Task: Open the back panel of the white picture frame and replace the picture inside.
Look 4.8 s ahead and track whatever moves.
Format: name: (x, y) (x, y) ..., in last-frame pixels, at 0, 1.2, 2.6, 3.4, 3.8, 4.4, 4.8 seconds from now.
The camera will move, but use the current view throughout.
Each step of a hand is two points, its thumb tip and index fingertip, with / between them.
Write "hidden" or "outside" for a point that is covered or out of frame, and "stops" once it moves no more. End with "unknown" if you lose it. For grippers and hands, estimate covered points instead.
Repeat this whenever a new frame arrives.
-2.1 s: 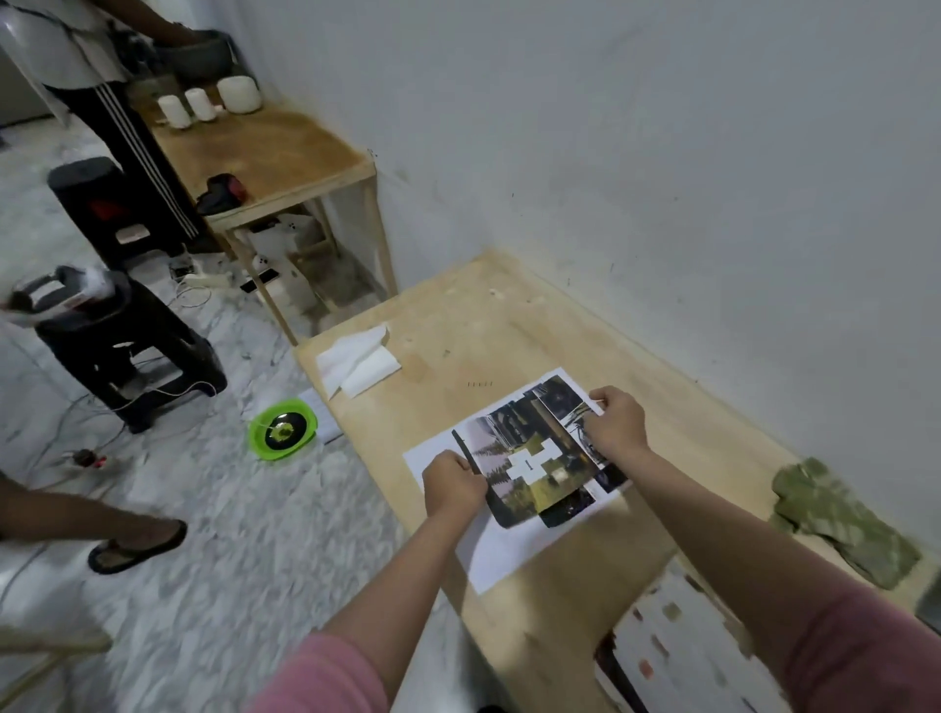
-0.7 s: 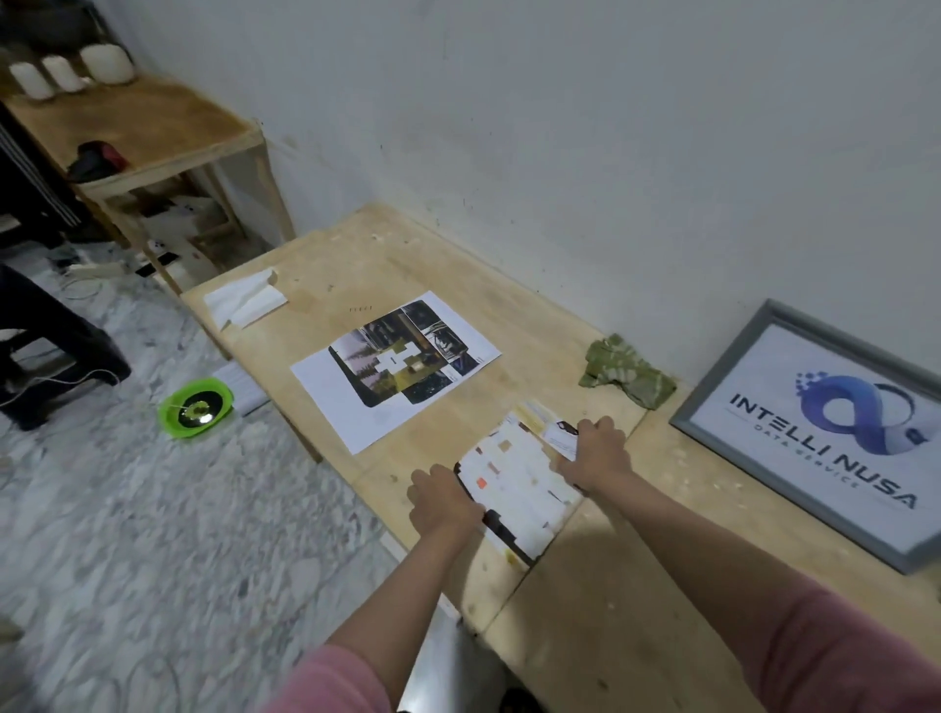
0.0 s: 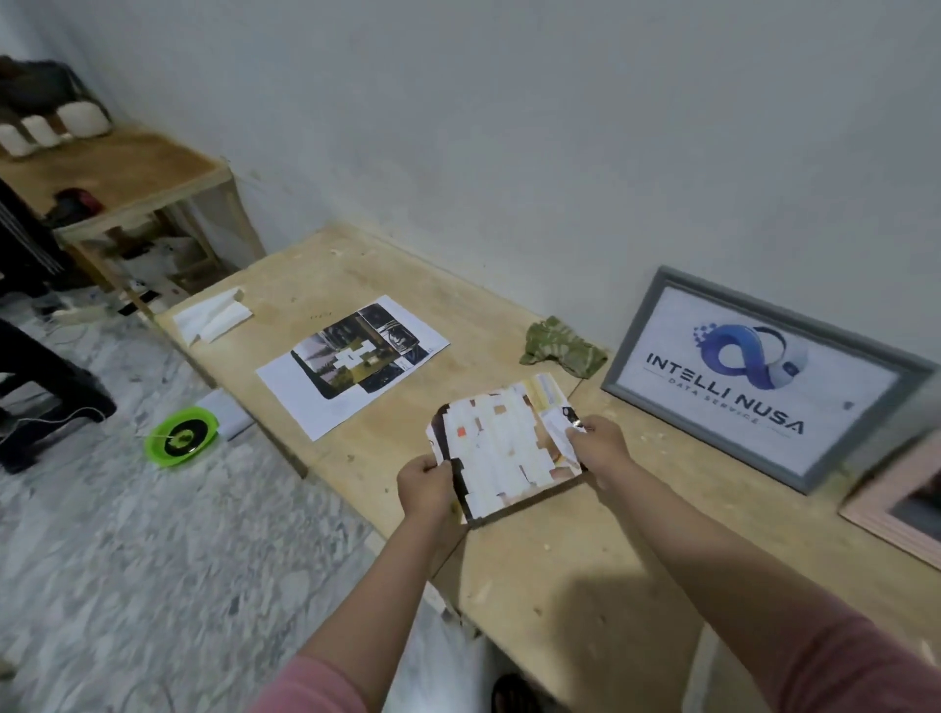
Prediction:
car door picture with patchy white back: (504, 448) outside outside outside outside hidden hidden
left hand: (448, 478)/(439, 476) (712, 660)/(736, 670) outside outside outside (750, 684)/(748, 673) (731, 682)/(721, 639)
right hand: (572, 436)/(573, 442) outside outside outside outside outside outside

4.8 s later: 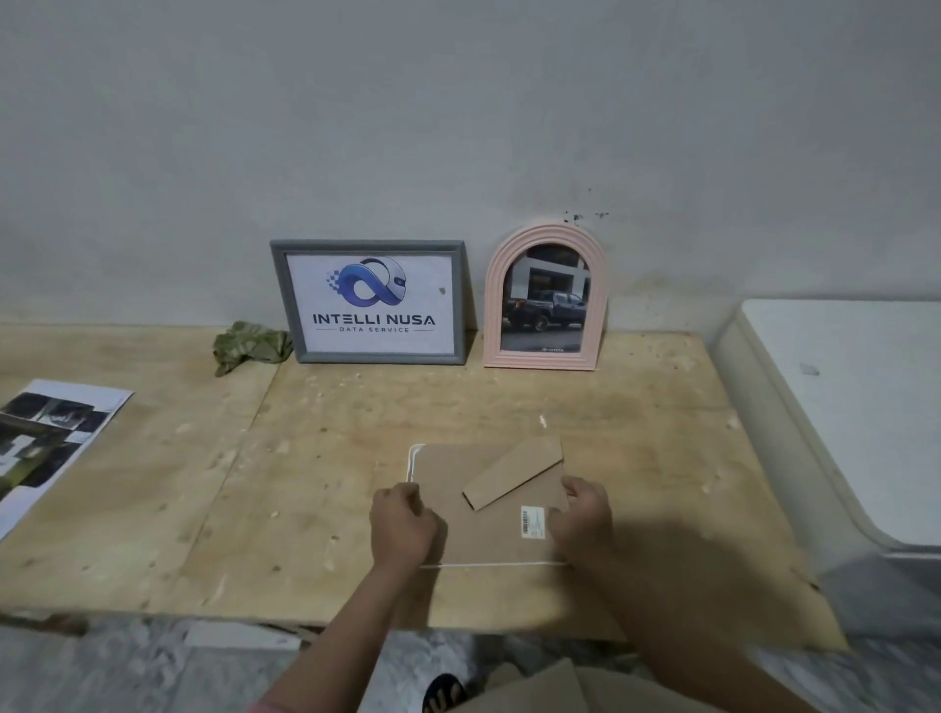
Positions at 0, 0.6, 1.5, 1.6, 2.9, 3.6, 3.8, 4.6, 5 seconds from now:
left hand: (424, 513)/(417, 491) (405, 514)/(407, 503) (417, 527)/(398, 521) (418, 526)/(399, 520) (447, 539)/(442, 456) (467, 469)/(460, 436) (455, 463)/(461, 438) (455, 461)/(461, 446) (426, 443)/(404, 455)
right hand: (553, 518)/(562, 487) (544, 538)/(547, 500) (550, 546)/(564, 516) (550, 553)/(564, 517) (536, 513)/(517, 446) (539, 448)/(543, 425) (560, 445)/(546, 438) (555, 438)/(543, 443) (503, 442)/(518, 448)

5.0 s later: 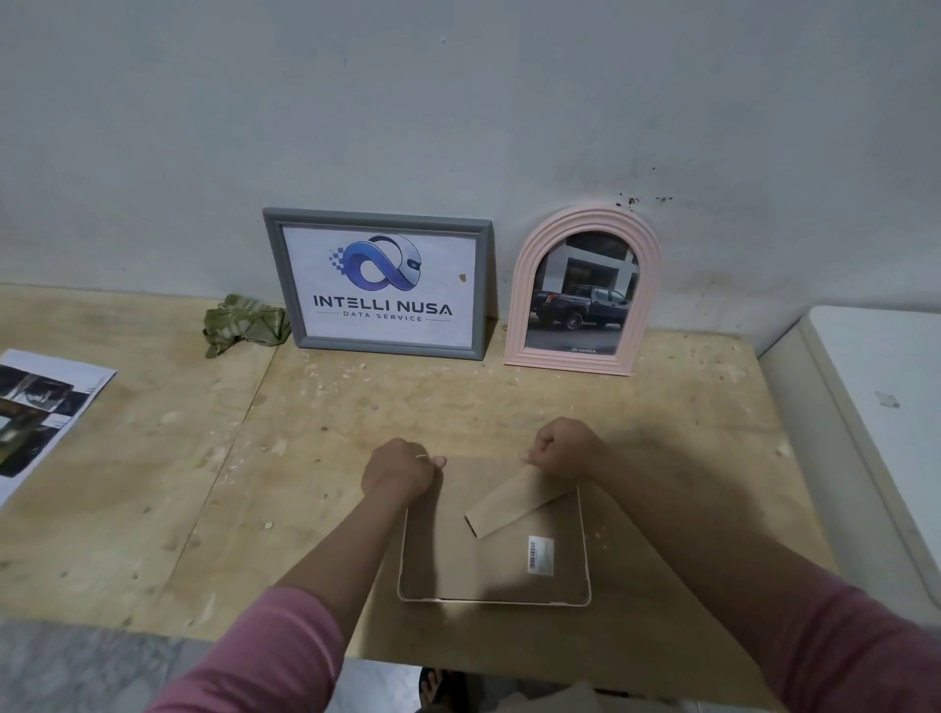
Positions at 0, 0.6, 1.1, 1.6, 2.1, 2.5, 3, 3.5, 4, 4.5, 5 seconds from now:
white picture frame: (496, 532) (489, 530) (477, 554) (477, 554) (477, 554) (477, 554) (477, 554) (477, 554) (476, 529) (495, 535) (577, 462)
brown cardboard back panel: (496, 529) (494, 533) (493, 533) (492, 531) (492, 533) (489, 532) (490, 525) (496, 507) (491, 500) (524, 460) hidden
left hand: (438, 456)/(412, 466) (437, 461)/(423, 468) (490, 595)/(460, 476) (486, 603)/(459, 478) (445, 575)/(429, 492) (446, 574)/(431, 489) (446, 575)/(430, 488) (439, 552)/(408, 497) (419, 491)/(414, 513) (441, 409)/(454, 433) (465, 380)/(476, 405)
right hand: (523, 458)/(540, 465) (513, 469)/(521, 464) (556, 569)/(577, 532) (554, 561)/(575, 537) (534, 586)/(546, 545) (539, 567)/(558, 543) (537, 549)/(571, 531) (542, 530)/(547, 488) (526, 520)/(541, 476) (502, 505)/(509, 453) (668, 393)/(624, 411)

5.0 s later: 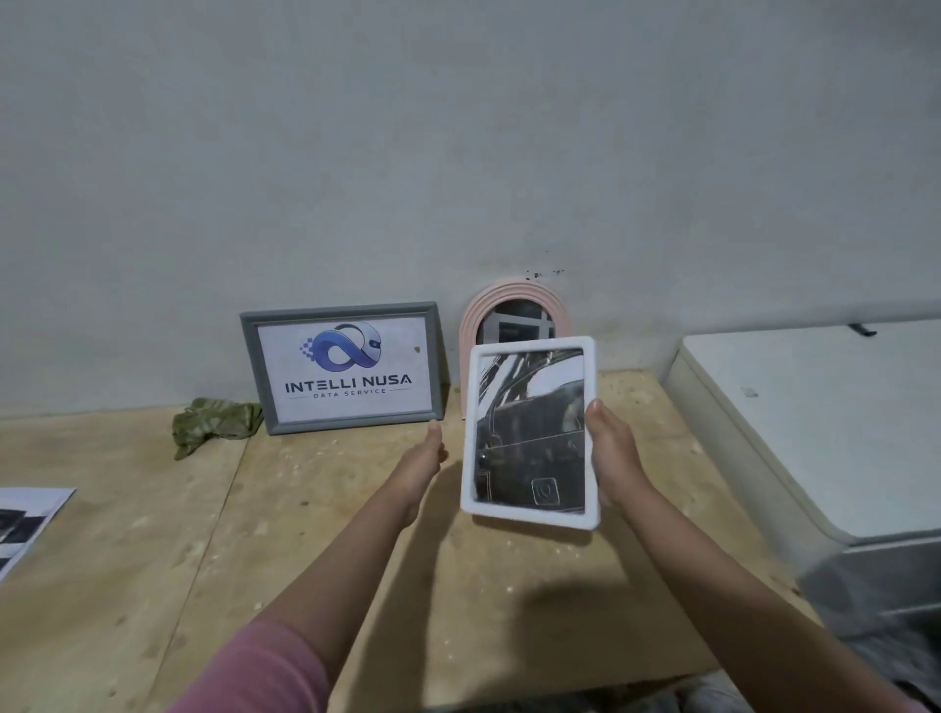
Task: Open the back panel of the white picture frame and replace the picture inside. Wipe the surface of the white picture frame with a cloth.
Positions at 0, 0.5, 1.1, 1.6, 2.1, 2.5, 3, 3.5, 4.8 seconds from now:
white picture frame: (531, 431) (483, 446) (97, 572) outside outside outside outside outside outside
car door picture with patchy white back: (531, 431) (473, 458) (199, 549) (75, 555) (81, 519) (86, 506) (12, 497) (2, 496) (47, 464)
green cloth: (215, 423) (215, 423) (215, 423) (215, 423) (213, 417) (72, 430) (40, 543) (48, 399) (165, 468)
left hand: (436, 419)/(446, 446) (404, 448)/(442, 467) (81, 568)/(99, 623) outside outside/(14, 569) outside/(31, 537) outside outside outside
right hand: (589, 398)/(563, 421) (521, 417)/(496, 444) (261, 474)/(243, 509) (184, 469)/(180, 476) (232, 427)/(206, 408) (107, 431)/(65, 407) (93, 541)/outside (109, 417)/(44, 382) (180, 481)/(144, 480)

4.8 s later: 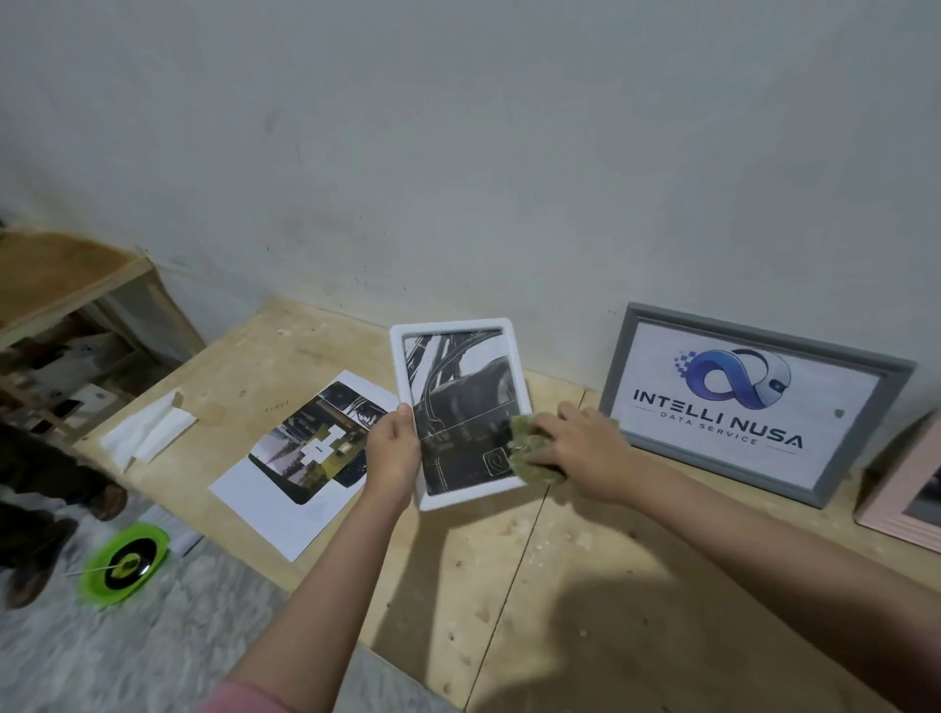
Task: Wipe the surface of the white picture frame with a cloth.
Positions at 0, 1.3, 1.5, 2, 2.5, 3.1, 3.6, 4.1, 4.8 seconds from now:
white picture frame: (463, 412) (464, 403) (447, 391) (498, 404) (493, 421) (468, 408) (436, 405) (483, 420) (482, 416)
car door picture with patchy white back: (463, 412) (464, 403) (447, 391) (498, 404) (486, 437) (468, 399) (436, 405) (483, 420) (482, 416)
green cloth: (535, 448) (518, 400) (530, 421) (544, 326) (463, 340) (450, 458) (527, 426) (507, 335) (526, 350)
left hand: (402, 402)/(408, 438) (404, 394)/(423, 425) (391, 387)/(414, 418) (439, 384)/(445, 416) (452, 387)/(435, 423) (401, 394)/(432, 411) (366, 398)/(393, 428) (411, 389)/(420, 428) (414, 386)/(429, 417)
right hand: (548, 469)/(517, 453) (551, 429)/(516, 386) (558, 442)/(524, 407) (563, 368)/(554, 311) (500, 397)/(449, 336) (488, 479)/(430, 477) (538, 454)/(533, 462) (537, 375)/(509, 315) (556, 379)/(535, 319)

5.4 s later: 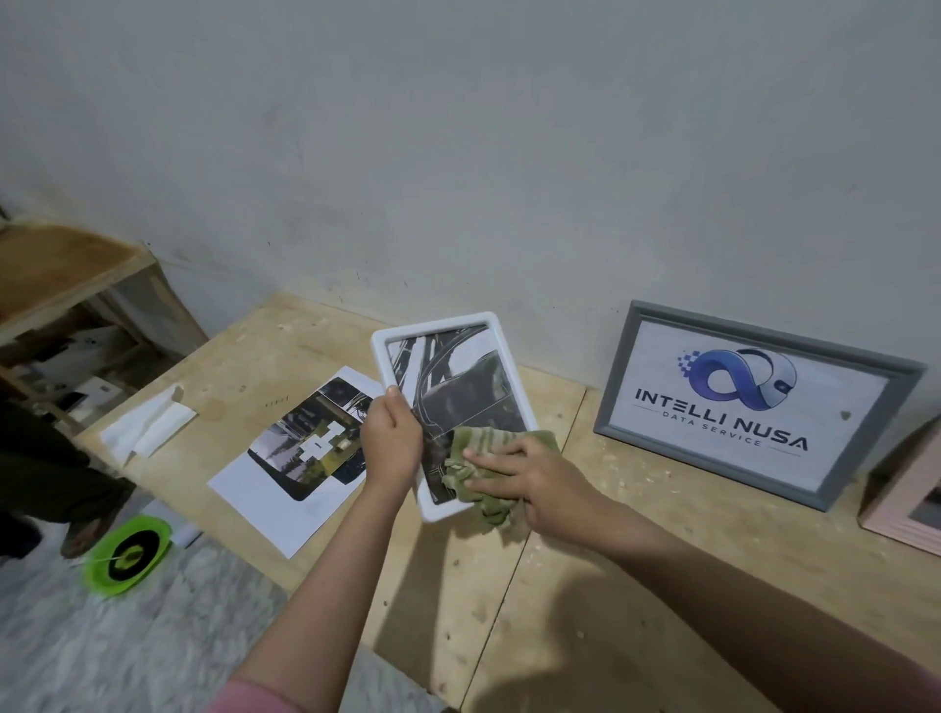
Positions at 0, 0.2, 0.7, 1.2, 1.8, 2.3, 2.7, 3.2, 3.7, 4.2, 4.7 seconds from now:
white picture frame: (457, 415) (458, 412) (504, 418) (448, 402) (447, 411) (452, 422) (457, 421) (426, 413) (441, 435) (451, 431) (559, 443)
car door picture with patchy white back: (457, 409) (458, 412) (504, 418) (448, 402) (447, 405) (452, 422) (457, 421) (426, 413) (441, 435) (451, 431) (559, 443)
green cloth: (493, 468) (514, 453) (501, 331) (508, 381) (449, 472) (560, 392) (510, 379) (542, 454) (527, 390) (545, 388) hidden
left hand: (392, 384)/(406, 419) (393, 382)/(409, 416) (445, 380)/(453, 407) (394, 367)/(404, 395) (376, 378)/(384, 419) (377, 385)/(379, 428) (389, 387)/(403, 427) (364, 391)/(382, 419) (374, 399)/(385, 434) (388, 395)/(403, 427) (488, 386)/(498, 438)
right hand: (512, 486)/(468, 483) (526, 470)/(509, 473) (539, 376)/(506, 301) (546, 397)/(511, 358) (489, 501)/(433, 498) (584, 390)/(563, 365) (523, 407)/(515, 368) (564, 449)/(531, 434) (544, 409)/(526, 389) (520, 396)/(504, 414) (640, 443)/(611, 458)

